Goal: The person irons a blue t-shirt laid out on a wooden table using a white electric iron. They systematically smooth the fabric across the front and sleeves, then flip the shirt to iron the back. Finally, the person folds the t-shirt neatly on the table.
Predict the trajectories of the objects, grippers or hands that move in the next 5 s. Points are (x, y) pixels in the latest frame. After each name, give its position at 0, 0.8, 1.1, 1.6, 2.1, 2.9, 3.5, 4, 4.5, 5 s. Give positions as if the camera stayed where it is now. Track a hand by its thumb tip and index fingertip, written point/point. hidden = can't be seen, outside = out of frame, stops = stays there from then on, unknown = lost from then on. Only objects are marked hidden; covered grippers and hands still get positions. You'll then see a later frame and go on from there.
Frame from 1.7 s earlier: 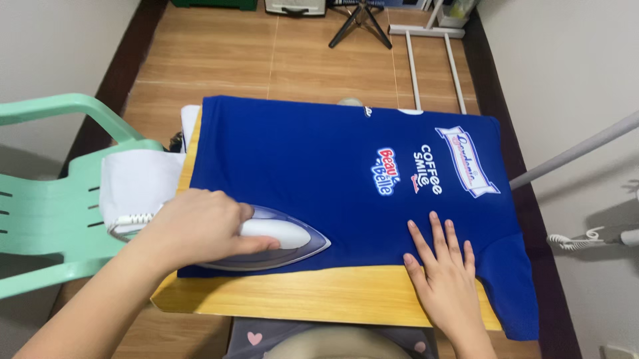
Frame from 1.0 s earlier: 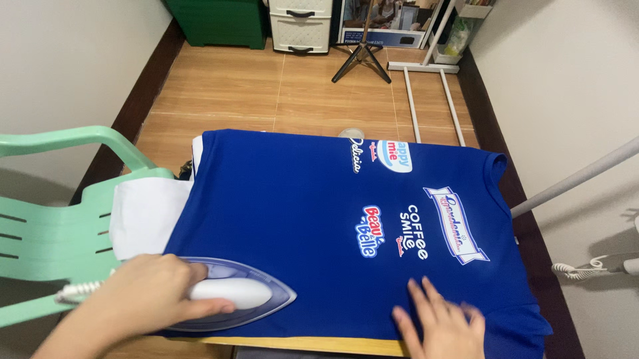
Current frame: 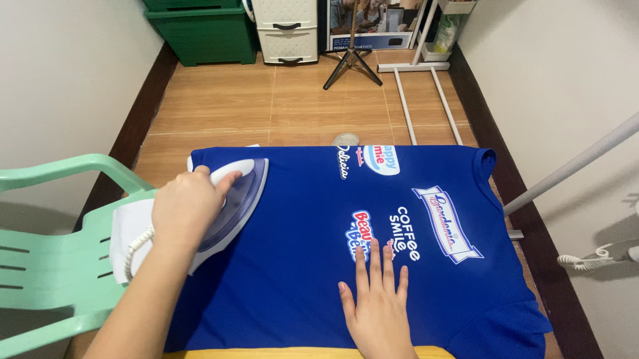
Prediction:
white and purple electric iron: (222, 204) (229, 172) (228, 170) (231, 173) (250, 227) (242, 300) (241, 313) (283, 203) (301, 194) (332, 199)
left hand: (239, 174)/(204, 190) (250, 141)/(217, 156) (246, 141)/(213, 153) (252, 151)/(219, 158) (261, 226)/(226, 214) (249, 323)/(223, 298) (250, 327)/(217, 297) (305, 188)/(267, 188) (332, 182)/(296, 180) (362, 196)/(330, 182)
right hand: (342, 283)/(361, 246) (342, 285)/(361, 247) (341, 285)/(361, 248) (342, 283)/(361, 247) (348, 281)/(362, 248) (354, 281)/(362, 250) (359, 283)/(364, 249) (332, 300)/(375, 247) (320, 335)/(319, 297) (318, 345)/(317, 299)

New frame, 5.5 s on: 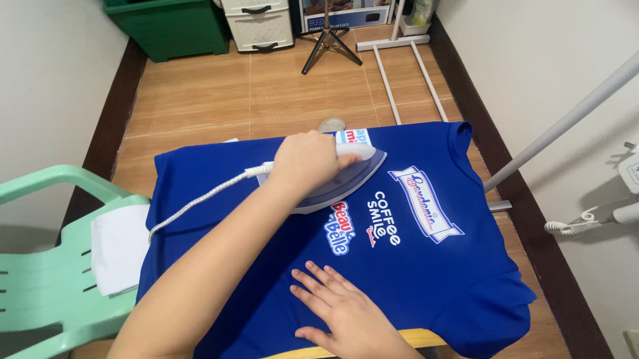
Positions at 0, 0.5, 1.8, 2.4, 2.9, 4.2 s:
white and purple electric iron: (329, 175) (365, 145) (202, 228) (224, 263) (222, 252) (181, 184)
blue t-shirt with printed logos: (329, 235) (329, 235) (329, 235) (329, 235) (318, 238) (307, 215)
left hand: (359, 161)/(322, 162) (394, 121)/(370, 124) (217, 203)/(176, 213) (237, 277)/(211, 255) (245, 246)/(212, 232) (200, 179)/(169, 177)
right hand: (297, 338)/(296, 291) (295, 336)/(294, 291) (301, 305)/(298, 271) (323, 298)/(320, 263) (337, 313)/(345, 253) (304, 247)/(307, 211)

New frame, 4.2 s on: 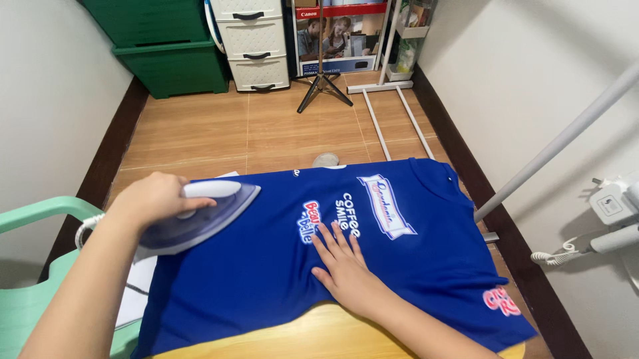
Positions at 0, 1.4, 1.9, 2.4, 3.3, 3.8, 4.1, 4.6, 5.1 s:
white and purple electric iron: (194, 212) (440, 243) (431, 231) (395, 247) (274, 239) (364, 258) (399, 279) (401, 318) (401, 349)
blue t-shirt with printed logos: (319, 239) (471, 247) (471, 247) (441, 226) (419, 236) (433, 238) stops
left hand: (214, 207)/(182, 206) (477, 235)/(432, 226) (459, 226)/(419, 216) (420, 232)/(376, 236) (283, 223)/(250, 222) (370, 255)/(330, 246) (424, 279)/(381, 271) (428, 339)/(384, 316) outside/(372, 347)
right hand: (314, 272)/(315, 237) (413, 313)/(464, 280) (410, 322)/(460, 282) (417, 330)/(466, 284) (387, 337)/(404, 288) outside/(386, 352) outside outside (472, 337)/(467, 320)

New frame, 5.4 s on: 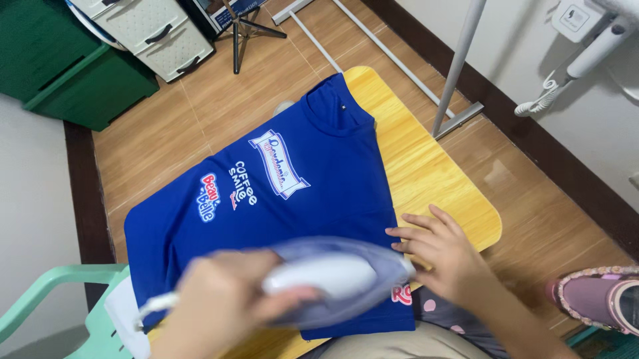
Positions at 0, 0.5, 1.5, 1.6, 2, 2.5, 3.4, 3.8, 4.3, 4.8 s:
white and purple electric iron: (324, 281) (317, 185) (310, 172) (303, 171) (274, 199) (177, 239) (191, 316) (222, 254) (258, 197) (264, 186)
blue t-shirt with printed logos: (268, 209) (268, 209) (268, 209) (268, 209) (276, 221) (251, 212) (253, 236) (240, 249) stops
left hand: (313, 299)/(274, 277) (335, 170)/(296, 172) (330, 157)/(293, 162) (328, 155)/(293, 164) (291, 179)/(261, 189) (183, 212)/(168, 232) (185, 306)/(167, 329) (236, 252)/(209, 253) (276, 177)/(246, 185) (282, 170)/(255, 171)
right hand: (413, 267)/(399, 250) (401, 288)/(377, 275) (402, 283)/(376, 278) (402, 283)/(376, 275) (403, 280)/(388, 264) (355, 257)/(355, 240) (395, 314)/(389, 303) (335, 233)/(360, 178) (335, 262)/(381, 200) (336, 263)/(380, 198)

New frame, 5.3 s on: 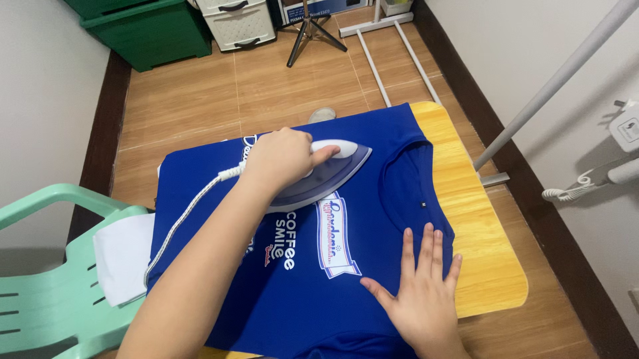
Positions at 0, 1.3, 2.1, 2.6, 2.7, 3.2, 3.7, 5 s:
white and purple electric iron: (312, 173) (343, 156) (370, 140) (370, 133) (363, 127) (362, 126) (348, 127) (276, 252)
blue t-shirt with printed logos: (300, 241) (300, 241) (300, 241) (300, 241) (300, 241) (300, 241) (300, 241) (318, 215)
left hand: (338, 151)/(301, 161) (377, 131)/(338, 130) (401, 129)/(365, 126) (399, 124)/(368, 117) (401, 107)/(360, 110) (399, 106)/(361, 107) (376, 102)/(334, 109) (302, 253)/(269, 245)
right hand: (365, 280)/(414, 230) (371, 292)/(418, 244) (369, 293)/(416, 244) (371, 292)/(416, 245) (371, 291)/(417, 245) (374, 290)/(419, 245) (382, 288)/(423, 237) (482, 270)/(493, 221)

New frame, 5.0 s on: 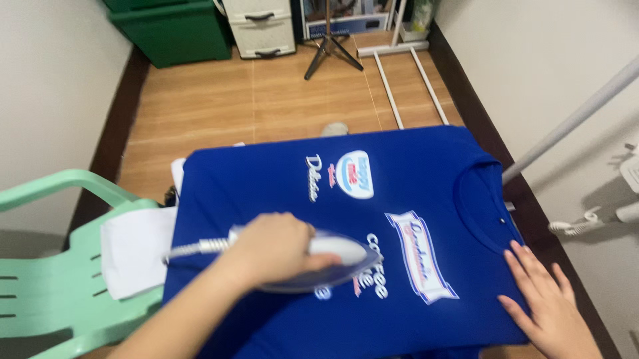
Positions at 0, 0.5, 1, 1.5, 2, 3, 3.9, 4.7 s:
white and purple electric iron: (308, 259) (324, 284) (329, 275) (213, 193) (271, 299) (274, 221) (284, 172) (308, 168)
blue t-shirt with printed logos: (349, 227) (349, 237) (339, 237) (341, 245) (355, 249) (346, 244) stops
left hand: (336, 263)/(298, 251) (354, 291)/(315, 283) (367, 277)/(326, 269) (232, 159)/(201, 175) (289, 310)/(253, 294) (298, 215)/(262, 207) (313, 151)/(275, 157) (333, 159)/(302, 151)
right hand: (496, 298)/(510, 251) (539, 271)/(561, 268) (437, 252)/(444, 232) (408, 257)/(423, 223) (408, 257)/(424, 227) (396, 263)/(418, 231) (344, 309)/(338, 278) (346, 307)/(339, 279)

